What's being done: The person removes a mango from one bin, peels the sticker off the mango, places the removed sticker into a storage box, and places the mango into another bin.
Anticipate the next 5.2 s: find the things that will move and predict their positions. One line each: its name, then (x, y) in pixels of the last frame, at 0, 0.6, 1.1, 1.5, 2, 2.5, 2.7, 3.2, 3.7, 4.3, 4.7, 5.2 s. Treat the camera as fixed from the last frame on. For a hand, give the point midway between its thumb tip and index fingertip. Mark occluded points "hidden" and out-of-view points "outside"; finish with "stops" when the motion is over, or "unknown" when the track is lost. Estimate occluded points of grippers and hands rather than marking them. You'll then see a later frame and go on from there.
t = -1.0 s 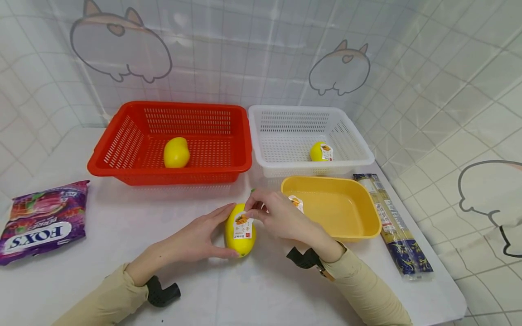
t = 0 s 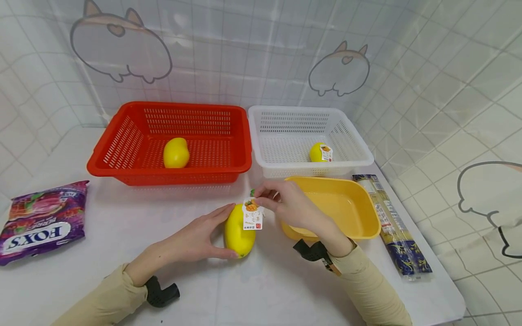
white fruit sticker: (252, 215) (259, 212) (267, 209) (273, 208) (280, 207) (289, 204) (293, 203) (302, 205) (313, 207) (317, 208) stops
right hand: (247, 204) (253, 201) (261, 199) (269, 198) (276, 198) (286, 195) (290, 195) (298, 196) (307, 199) (312, 201) stops

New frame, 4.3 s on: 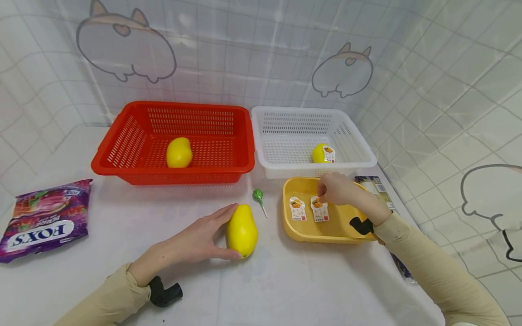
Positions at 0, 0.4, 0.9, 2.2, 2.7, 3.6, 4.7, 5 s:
right hand: (315, 202) (316, 201) (316, 203) (315, 206) (317, 205) (319, 207) (292, 208) (268, 214)

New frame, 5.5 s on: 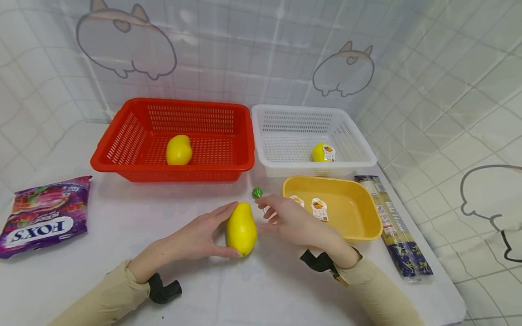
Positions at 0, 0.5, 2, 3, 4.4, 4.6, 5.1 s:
yellow mango: (241, 230) (240, 229) (238, 231) (236, 232) (231, 236) (232, 234) (229, 225)
left hand: (232, 230) (232, 230) (186, 184) (101, 149) unknown
right hand: (249, 218) (239, 222) (232, 224) (230, 230) (225, 236) (226, 234) (223, 221)

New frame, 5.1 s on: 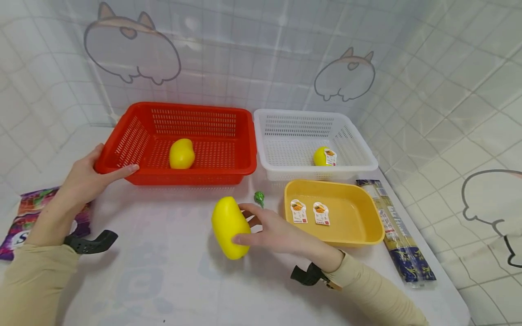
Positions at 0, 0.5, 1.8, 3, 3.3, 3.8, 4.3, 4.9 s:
yellow mango: (231, 227) (229, 219) (215, 191) (212, 153) (212, 144) (211, 140) (211, 137) (208, 140)
right hand: (224, 224) (222, 209) (209, 179) (203, 139) (203, 131) (201, 128) (200, 125) (197, 129)

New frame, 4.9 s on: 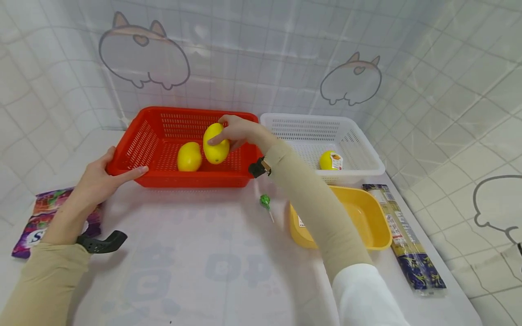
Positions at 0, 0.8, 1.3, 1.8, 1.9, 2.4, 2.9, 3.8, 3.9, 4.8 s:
yellow mango: (215, 143) (215, 142) (211, 147) (212, 154) (212, 154) (211, 155) stops
right hand: (205, 132) (206, 131) (203, 137) (204, 144) (203, 146) stops

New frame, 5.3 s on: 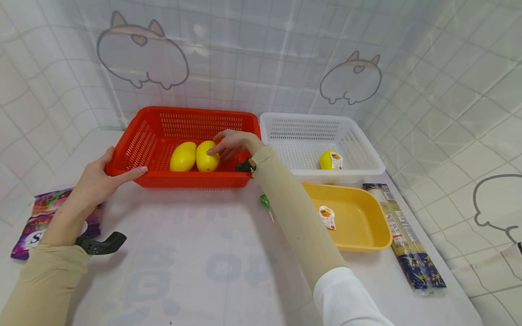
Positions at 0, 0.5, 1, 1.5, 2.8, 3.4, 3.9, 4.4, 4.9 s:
right hand: (201, 147) (202, 142) (202, 138) (205, 135) (236, 133) (258, 136) (270, 134) (284, 132) (303, 134)

